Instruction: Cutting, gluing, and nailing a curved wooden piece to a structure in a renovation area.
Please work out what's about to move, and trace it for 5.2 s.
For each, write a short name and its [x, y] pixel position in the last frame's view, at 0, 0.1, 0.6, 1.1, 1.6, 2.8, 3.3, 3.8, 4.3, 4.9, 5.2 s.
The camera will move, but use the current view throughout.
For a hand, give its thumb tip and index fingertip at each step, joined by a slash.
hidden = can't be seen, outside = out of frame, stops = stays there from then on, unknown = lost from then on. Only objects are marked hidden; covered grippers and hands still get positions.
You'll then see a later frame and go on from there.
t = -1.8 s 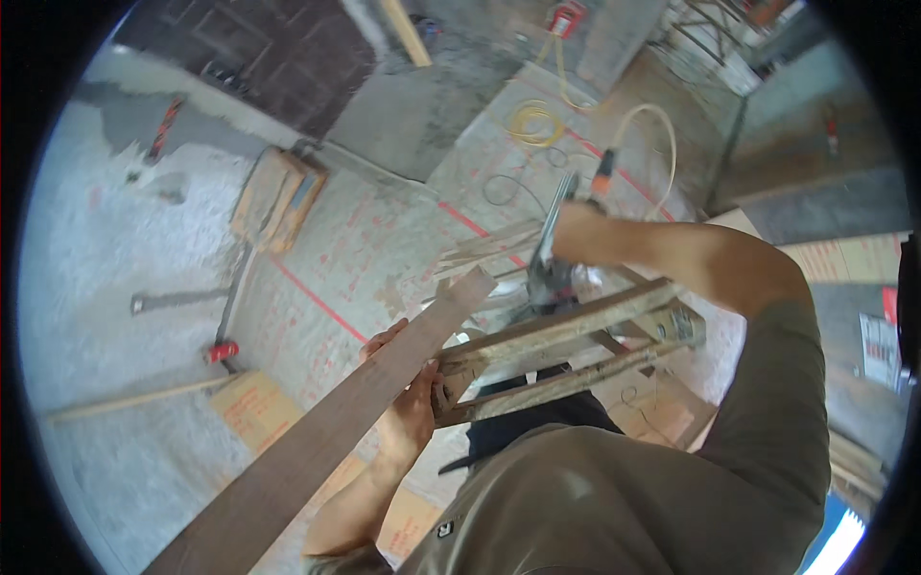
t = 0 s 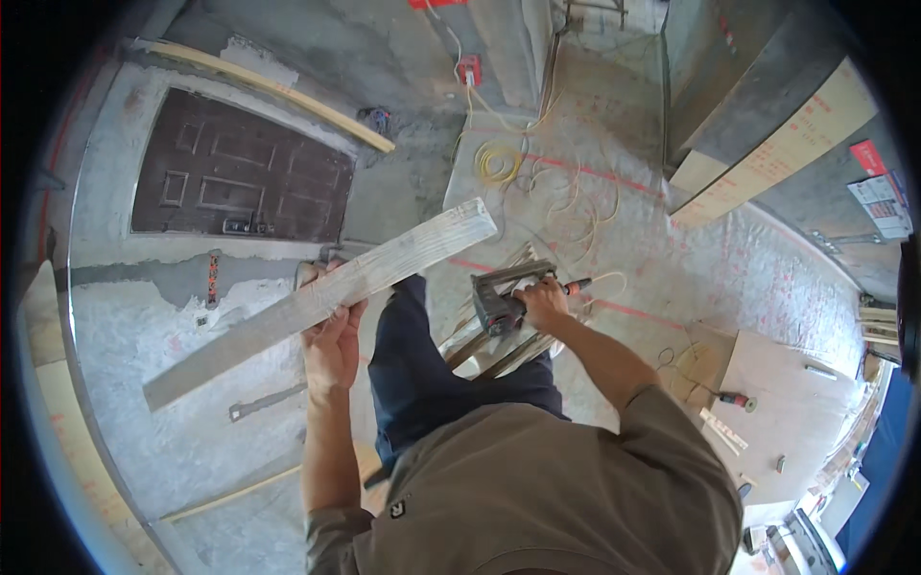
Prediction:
long thin plywood strip: [324, 298] [317, 255] [390, 28] hidden hidden hidden hidden hidden hidden hidden hidden
gray pneumatic nail gun: [511, 296] [511, 287] [635, 275] [674, 366] [670, 409] [754, 489] [769, 511] [755, 527] outside hidden hidden
left hand: [339, 307]/[312, 270] [327, 275]/[304, 230] [352, 47]/[362, 17] unknown
right hand: [526, 305]/[519, 298] [528, 296]/[519, 287] [638, 284]/[639, 280] [670, 384]/[675, 375] [660, 425]/[665, 418] [738, 495]/[742, 492] [752, 513]/[752, 511] [738, 526]/[739, 525] outside unknown

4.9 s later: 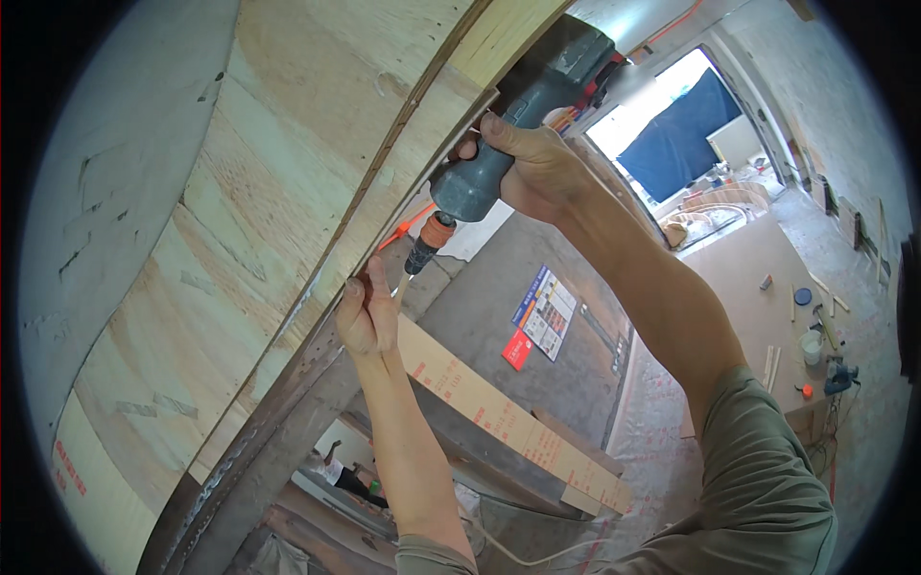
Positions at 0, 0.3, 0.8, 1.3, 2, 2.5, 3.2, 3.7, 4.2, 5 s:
long thin plywood strip: [360, 269] [359, 263] [360, 266] [360, 259] [356, 186] [374, 158] [330, 204] [328, 186] [335, 173] [246, 248]
gray pneumatic nail gun: [525, 115] [499, 99] [486, 91] [456, 83] [415, 98] [420, 83] [484, 136] [480, 126] stops
left hand: [350, 289]/[343, 249] [335, 314]/[322, 272] [327, 325]/[314, 292] [320, 326]/[323, 290] [377, 241]/[320, 189] [382, 201]/[369, 178] [340, 226]/[328, 189] [351, 227]/[362, 189] [361, 208]/[377, 167] [311, 257]/[288, 251]
right hand: [485, 116]/[462, 110] [461, 135]/[411, 111] [450, 153]/[388, 111] [419, 178]/[377, 112] [426, 171]/[402, 142] [438, 151]/[409, 110] [501, 127]/[493, 155] [501, 129]/[487, 157] [516, 135]/[498, 167] [514, 137]/[506, 170]

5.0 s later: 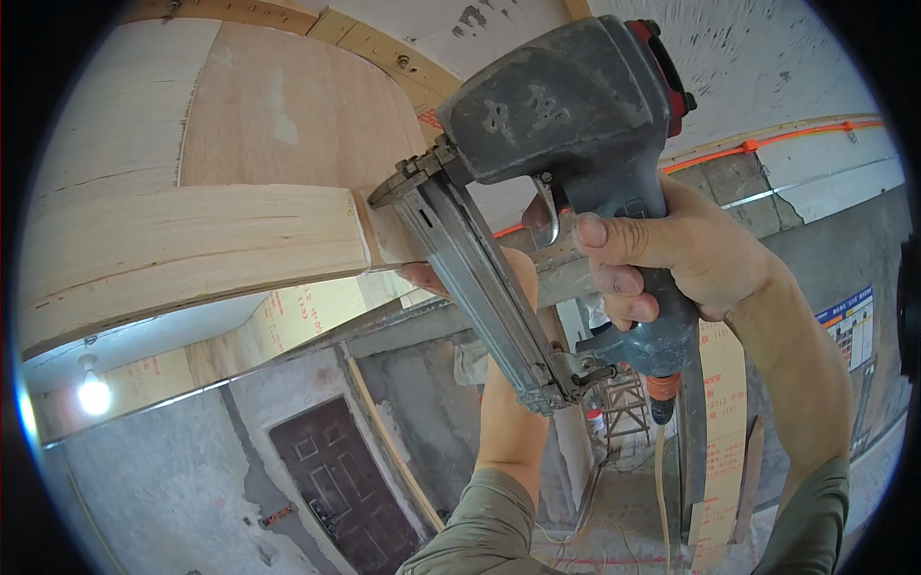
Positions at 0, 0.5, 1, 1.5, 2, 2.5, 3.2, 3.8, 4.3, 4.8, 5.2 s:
long thin plywood strip: [394, 234] [393, 233] [400, 226] [428, 230] [432, 232] [418, 233] stops
gray pneumatic nail gun: [554, 180] [552, 175] [574, 181] [621, 230] [600, 241] [591, 242] [592, 239] [601, 241] [599, 242] [594, 242] [583, 247]
left hand: [459, 235]/[440, 228] [472, 227]/[432, 227] [476, 231]/[417, 243] [467, 260]/[414, 242] [476, 265]/[439, 238] [478, 262]/[431, 247] [484, 261]/[473, 267] [483, 254]/[471, 269] [483, 255]/[471, 268] [483, 254]/[469, 270] [493, 257]/[472, 268]
right hand: [571, 228]/[591, 257] [573, 218]/[587, 243] [589, 232]/[606, 248] [638, 241]/[641, 252] [610, 248]/[612, 255] [598, 255]/[597, 268] [598, 256]/[595, 262] [610, 249]/[610, 257] [607, 250]/[608, 258] [604, 250]/[606, 258] [592, 254]/[590, 263]

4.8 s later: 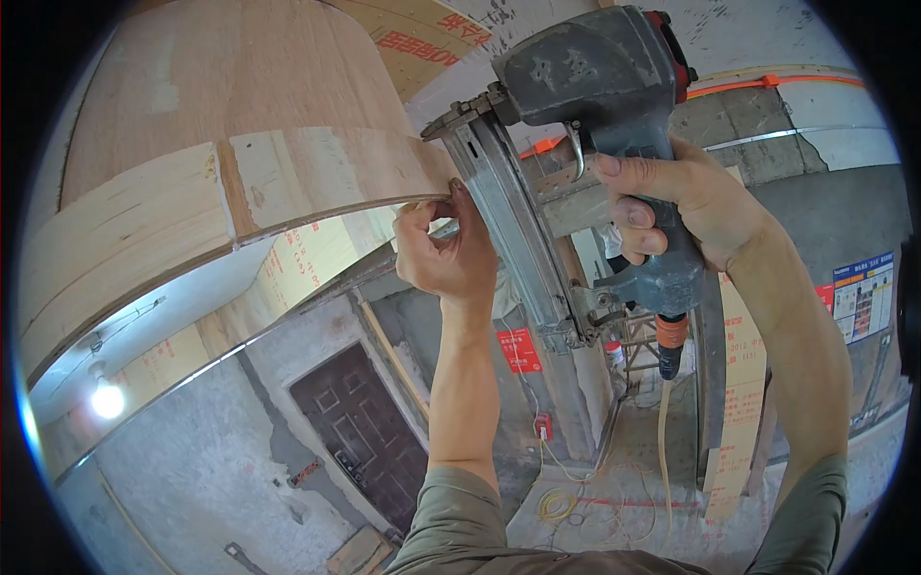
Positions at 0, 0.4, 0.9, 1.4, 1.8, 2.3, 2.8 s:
long thin plywood strip: [381, 165] [377, 169] [387, 162] [407, 153] [479, 146] [463, 197] [485, 178]
gray pneumatic nail gun: [583, 158] [570, 166] [587, 170] [726, 377] [740, 403] [726, 399] [655, 411]
left hand: [455, 185]/[439, 205] [468, 188]/[443, 202] [472, 182]/[446, 199] [419, 176]/[382, 166] [488, 167]/[444, 158] [495, 198]/[418, 162] [491, 181]/[434, 140]
right hand: [596, 167]/[601, 179] [580, 174]/[582, 186] [595, 195]/[603, 205] [720, 385]/[720, 390] [726, 410]/[734, 412] [724, 403]/[727, 412] [652, 410]/[656, 416]

